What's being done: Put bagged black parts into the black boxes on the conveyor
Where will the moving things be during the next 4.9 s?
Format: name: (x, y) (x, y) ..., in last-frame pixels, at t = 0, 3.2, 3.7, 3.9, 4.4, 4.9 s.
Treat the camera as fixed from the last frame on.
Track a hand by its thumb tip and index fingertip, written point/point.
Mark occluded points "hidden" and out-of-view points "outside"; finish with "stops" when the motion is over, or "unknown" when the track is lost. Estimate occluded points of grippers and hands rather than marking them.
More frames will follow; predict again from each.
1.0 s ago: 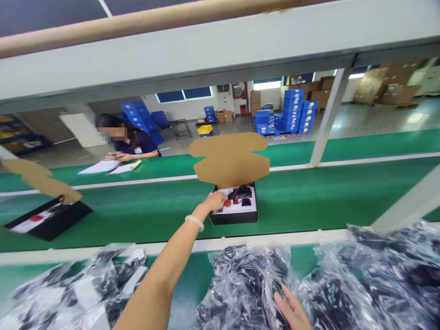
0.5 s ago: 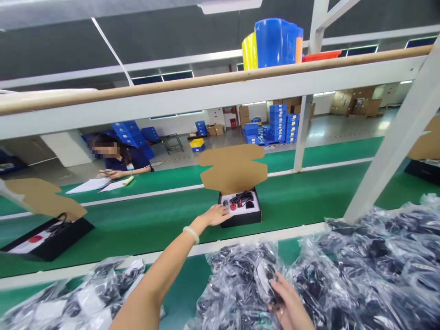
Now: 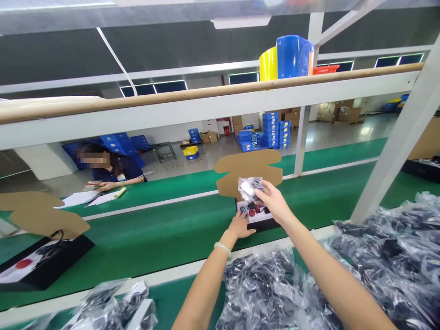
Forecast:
bagged black part: hidden hidden outside outside (297, 284) (191, 292)
right hand: (256, 192)/(258, 184) (348, 285)/(338, 274) (344, 290)/(352, 299) (339, 282)/(332, 286) (323, 305)/(297, 292) (196, 306)/(200, 292)

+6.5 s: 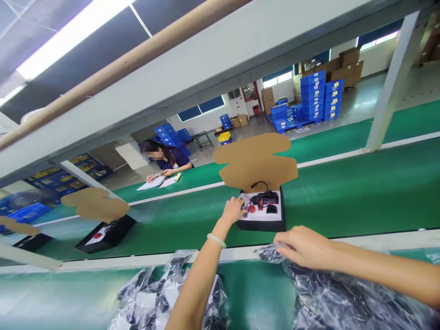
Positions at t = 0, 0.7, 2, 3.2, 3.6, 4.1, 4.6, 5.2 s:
bagged black part: (243, 203) hidden hidden (358, 184) (358, 184) (358, 184) hidden hidden
bagged black part with white label: (271, 253) (281, 194) (313, 187) (375, 175) outside outside hidden hidden
left hand: (246, 210)/(245, 202) (271, 212)/(265, 203) (273, 256)/(272, 236) (264, 248)/(265, 234) (269, 249)/(264, 235) (437, 323)/(389, 288) (374, 300)/(417, 314) outside
right hand: (279, 247)/(283, 252) (288, 190)/(289, 192) (291, 199)/(287, 188) (363, 174)/(358, 170) outside outside unknown

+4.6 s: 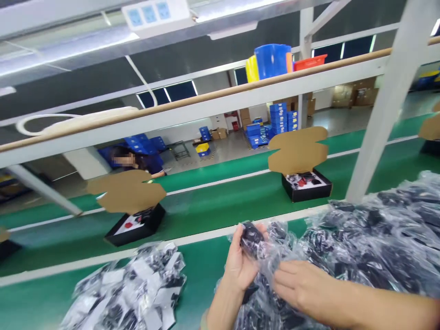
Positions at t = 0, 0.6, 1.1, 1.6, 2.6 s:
bagged black part: (256, 244) (216, 278) outside (113, 239) (173, 212)
bagged black part with white label: hidden hidden (164, 279) (209, 254) (214, 233)
left hand: (241, 222)/(257, 226) (223, 289)/(222, 270) outside (111, 230)/(113, 234) (178, 211)/(175, 213)
right hand: (283, 291)/(285, 302) (229, 270)/(224, 269) (175, 289)/(161, 285) (206, 247)/(215, 248) (214, 224)/(222, 229)

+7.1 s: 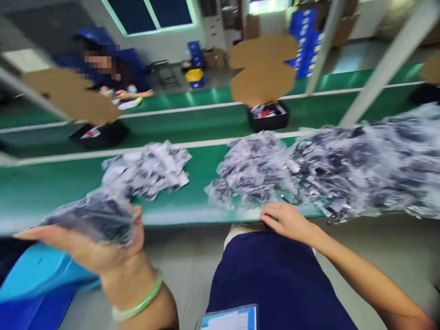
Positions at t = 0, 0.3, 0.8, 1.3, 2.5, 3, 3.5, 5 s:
bagged black part: (93, 220) outside (96, 312) (143, 217) (96, 144) (124, 118) (142, 129) hidden
bagged black part with white label: hidden hidden hidden hidden (200, 135) (200, 136) (190, 125) hidden
left hand: outside/(85, 232) outside outside/(90, 308) (129, 210)/(138, 213) (97, 140)/(96, 149) (127, 119)/(123, 119) (149, 127)/(147, 130) unknown
right hand: (263, 217)/(264, 220) (239, 216)/(241, 217) (235, 213)/(236, 215) (220, 203)/(222, 206) (217, 149)/(219, 153) (219, 158)/(223, 163) (211, 155)/(217, 157) (340, 125)/(338, 131)

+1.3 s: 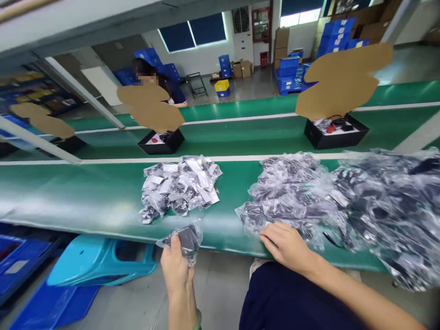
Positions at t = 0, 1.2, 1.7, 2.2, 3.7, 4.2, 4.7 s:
bagged black part: (184, 240) (148, 160) (166, 130) (179, 140) hidden hidden hidden
bagged black part with white label: hidden (239, 152) (238, 154) (231, 145) hidden (281, 99) (281, 99)
bagged black part: hidden hidden hidden hidden hidden (353, 164) (340, 127)
left hand: (175, 235)/(178, 233) (150, 157)/(146, 163) (168, 131)/(165, 131) (185, 137)/(183, 140) unknown
right hand: (262, 236)/(261, 238) (249, 166)/(251, 170) (250, 174)/(253, 180) (244, 172)/(249, 175) (417, 159)/(409, 164) (356, 159)/(350, 158) (358, 115)/(348, 125)

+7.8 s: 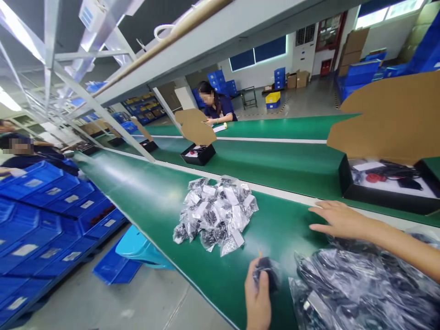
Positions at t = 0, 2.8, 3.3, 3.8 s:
bagged black part: (267, 274) (207, 155) (226, 152) (232, 153)
left hand: (260, 269)/(260, 261) (207, 153)/(204, 152) (227, 152)/(225, 151) (237, 149)/(233, 158)

